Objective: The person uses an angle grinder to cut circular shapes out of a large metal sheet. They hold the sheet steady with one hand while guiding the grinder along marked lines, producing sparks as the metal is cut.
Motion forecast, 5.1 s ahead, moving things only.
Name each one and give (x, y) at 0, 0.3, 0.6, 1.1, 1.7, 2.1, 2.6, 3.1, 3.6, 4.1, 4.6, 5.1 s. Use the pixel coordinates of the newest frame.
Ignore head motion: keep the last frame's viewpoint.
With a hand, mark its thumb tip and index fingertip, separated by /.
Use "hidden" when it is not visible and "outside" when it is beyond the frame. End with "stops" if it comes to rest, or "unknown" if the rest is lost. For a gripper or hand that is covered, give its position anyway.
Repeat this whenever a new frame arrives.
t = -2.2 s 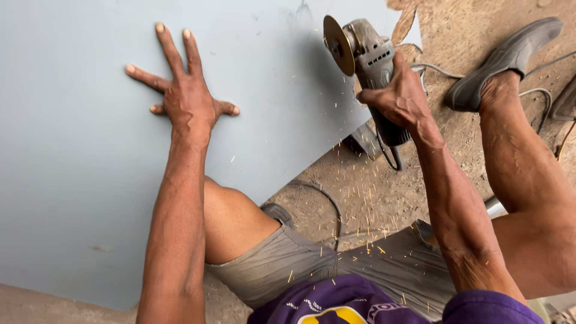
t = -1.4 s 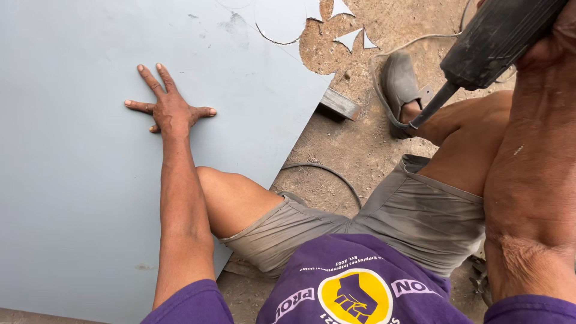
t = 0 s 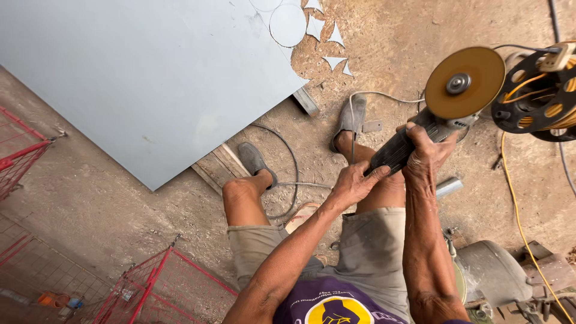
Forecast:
angle grinder: (430, 124) (455, 148) (482, 181) (524, 246) outside outside outside outside outside outside outside outside
left hand: (392, 170)/(374, 170) (323, 185)/(308, 165) (183, 245)/(166, 246) (193, 203)/(188, 215) (214, 183)/(211, 178) (268, 206)/(262, 205) (278, 187)/(272, 190) (329, 168)/(322, 167) (399, 192)/(392, 190) (420, 179)/(413, 180) (407, 194)/(401, 194) (395, 170)/(395, 169)
right hand: (414, 125)/(435, 113) (430, 149)/(453, 137) (467, 178)/(479, 172) (528, 245)/(508, 222) outside outside outside outside outside outside outside outside

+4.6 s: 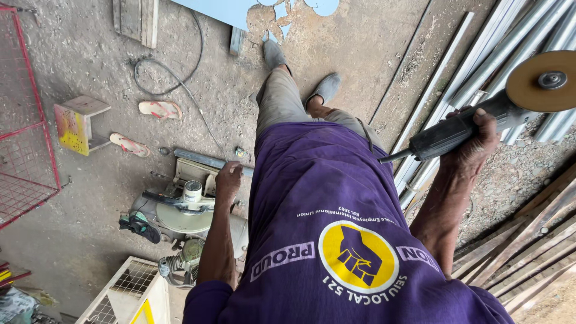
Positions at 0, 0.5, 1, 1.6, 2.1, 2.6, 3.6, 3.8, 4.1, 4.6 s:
angle grinder: (488, 117) (505, 146) (512, 147) (507, 124) (486, 109) (481, 126) (400, 133) (407, 131) (455, 159) (488, 250)
left hand: (241, 165)/(240, 163) (249, 146)/(250, 146) (246, 126)/(245, 125) (246, 155)/(243, 155) (240, 159)/(240, 164) (352, 152)/(353, 119) (338, 183)/(344, 142) (346, 182)/(353, 140) (382, 200)/(396, 162) (326, 239)/(329, 240)
right hand: (481, 114)/(479, 106) (508, 137)/(502, 127) (518, 141)/(509, 131) (504, 119)/(500, 110) (480, 105)/(484, 94) (472, 119)/(492, 105) (384, 136)/(389, 125) (393, 132)/(396, 123) (439, 159)/(450, 149) (469, 195)/(507, 189)

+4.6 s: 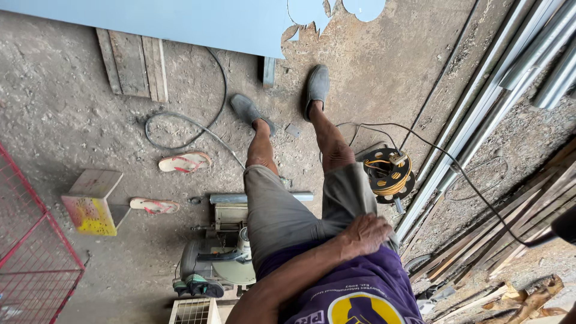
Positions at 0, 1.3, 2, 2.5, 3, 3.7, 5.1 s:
angle grinder: (566, 225) (362, 68) (342, 83) (345, 76) (347, 78) (348, 76) (364, 88)
left hand: (389, 241)/(390, 240) outside outside outside outside outside outside
right hand: (536, 175)/(571, 161) (345, 83)/(365, 58) (325, 94)/(346, 74) (327, 86)/(346, 69) (328, 90)/(346, 74) (329, 88)/(346, 73) (345, 97)/(369, 85)

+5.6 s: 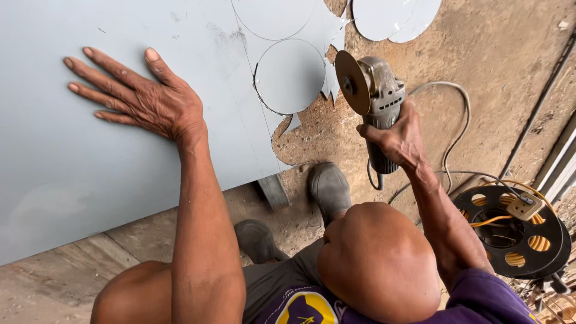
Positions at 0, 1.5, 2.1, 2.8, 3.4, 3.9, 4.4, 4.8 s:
angle grinder: (381, 108) (375, 109) (376, 115) (370, 114) (374, 120) stops
left hand: (150, 58)/(92, 51) (138, 72)/(79, 70) (148, 82)/(91, 77) (141, 73)/(80, 68) (143, 80)/(85, 75) (142, 78)/(82, 74) (142, 81)/(82, 77) (143, 82)/(84, 78)
right hand: (361, 129)/(385, 93) (356, 132)/(373, 93) (359, 140)/(374, 103) (353, 137)/(370, 99) (356, 144)/(372, 105) (358, 141)/(374, 100) stops

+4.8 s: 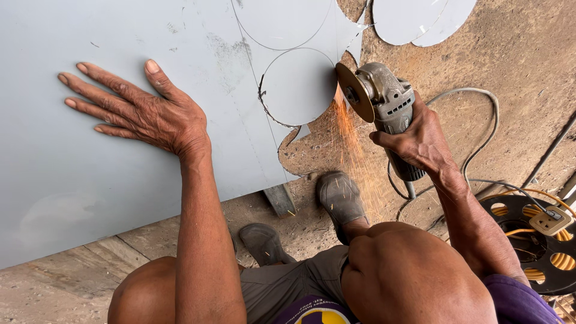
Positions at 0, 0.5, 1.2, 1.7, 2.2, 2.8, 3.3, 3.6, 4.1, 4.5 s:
angle grinder: (392, 114) (391, 113) (394, 93) (408, 98) (410, 97) (405, 97) (406, 96) (409, 91) (412, 89) (414, 85)
left hand: (151, 74)/(92, 71) (149, 73)/(91, 71) (146, 58)/(81, 57) (164, 65)/(107, 65) (167, 66)/(110, 65) (165, 68)/(107, 67) (165, 67)/(105, 65) (165, 66)/(107, 65) (170, 65)/(111, 64) (171, 65)/(112, 64)
right hand: (374, 139)/(390, 93) (373, 137)/(389, 93) (374, 121)/(392, 77) (385, 126)/(399, 86) (387, 127)/(401, 86) (384, 127)/(399, 84) (385, 125)/(400, 81) (387, 124)/(402, 80) (391, 123)/(404, 80) (392, 119)/(407, 74)

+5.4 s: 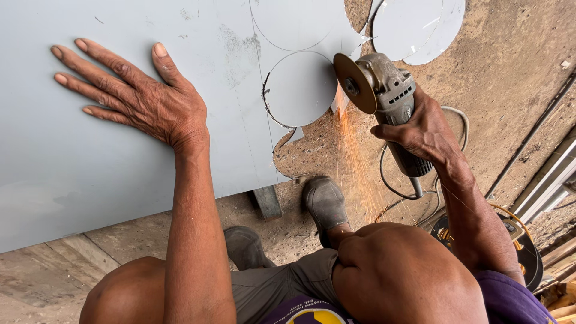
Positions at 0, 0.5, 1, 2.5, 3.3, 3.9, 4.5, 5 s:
angle grinder: (395, 104) (409, 102) (407, 96) (408, 96) (409, 93) (410, 93) (413, 93) (416, 92)
left hand: (158, 61)/(94, 51) (156, 51)/(89, 44) (163, 53)/(95, 49) (163, 52)/(94, 48) (165, 50)/(96, 47) (165, 50)/(97, 46) (168, 47)/(100, 43) (171, 47)/(105, 44)
right hand: (376, 136)/(393, 89) (387, 134)/(402, 95) (387, 130)/(404, 83) (388, 128)/(405, 77) (388, 126)/(407, 75) (388, 126)/(409, 71) (391, 126)/(410, 73) (396, 126)/(413, 76)

